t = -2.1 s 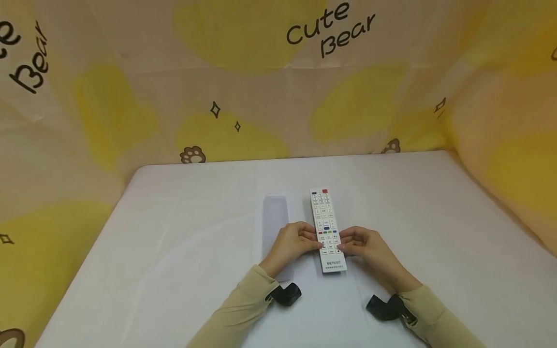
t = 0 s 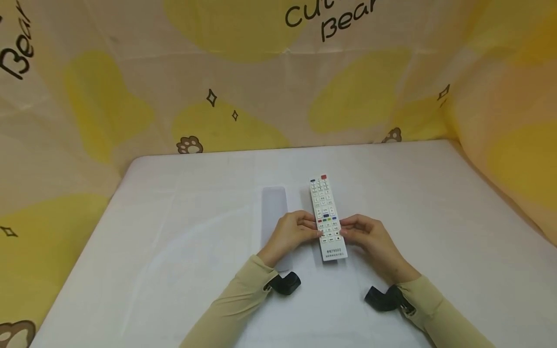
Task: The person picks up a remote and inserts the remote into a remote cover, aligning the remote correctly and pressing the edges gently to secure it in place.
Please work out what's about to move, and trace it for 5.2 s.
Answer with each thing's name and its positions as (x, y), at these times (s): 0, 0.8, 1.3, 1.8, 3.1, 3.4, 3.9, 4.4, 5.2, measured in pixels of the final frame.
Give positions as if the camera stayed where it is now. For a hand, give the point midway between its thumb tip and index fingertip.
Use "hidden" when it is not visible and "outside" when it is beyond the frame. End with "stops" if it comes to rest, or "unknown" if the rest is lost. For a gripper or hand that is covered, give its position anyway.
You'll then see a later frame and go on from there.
left hand: (317, 229) (318, 230) (319, 229) (322, 226) (328, 226) (330, 227) (328, 230) (326, 228) (324, 228)

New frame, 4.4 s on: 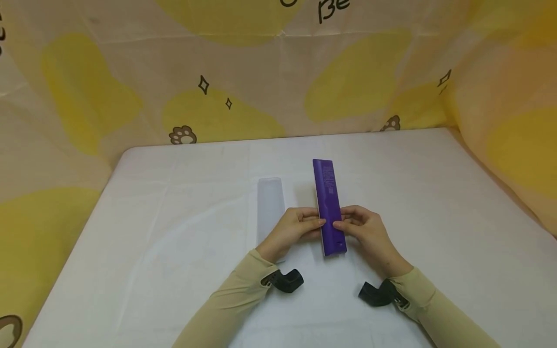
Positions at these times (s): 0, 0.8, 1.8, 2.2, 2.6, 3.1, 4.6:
white and purple remote control: (329, 207) (326, 208) (325, 208) (325, 211) (326, 212) (325, 215) (324, 217)

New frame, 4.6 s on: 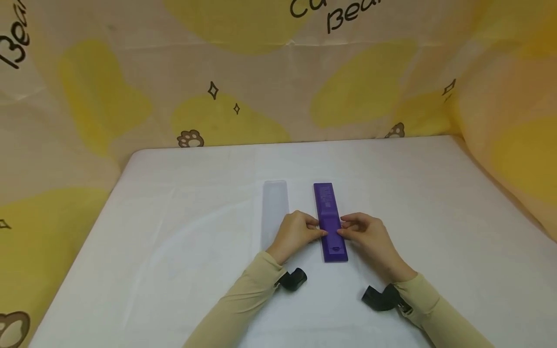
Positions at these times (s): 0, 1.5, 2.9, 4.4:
white and purple remote control: (330, 221) (317, 212) stops
left hand: (320, 229) (253, 222) (259, 231) (267, 235)
right hand: (337, 226) (287, 229) (280, 234) (282, 226)

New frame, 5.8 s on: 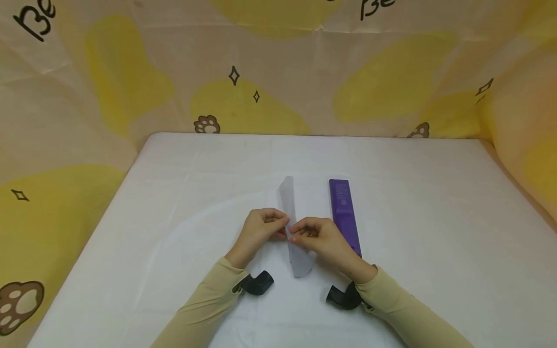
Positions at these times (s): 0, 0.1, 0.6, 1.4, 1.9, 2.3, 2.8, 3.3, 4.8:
left hand: (286, 221) (285, 221) (276, 216) (275, 215) (287, 220) stops
right hand: (286, 238) (286, 238) (301, 222) (302, 223) (301, 225) (301, 224) (301, 223) (302, 221) (353, 220)

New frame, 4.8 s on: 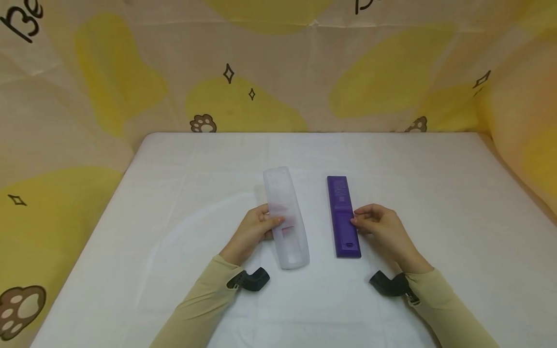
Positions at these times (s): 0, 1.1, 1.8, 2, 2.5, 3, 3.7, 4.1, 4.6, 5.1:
right hand: (351, 217) (345, 226) (341, 226) (341, 226) (340, 224) (340, 223) (341, 220) (344, 216) (338, 215) (337, 216)

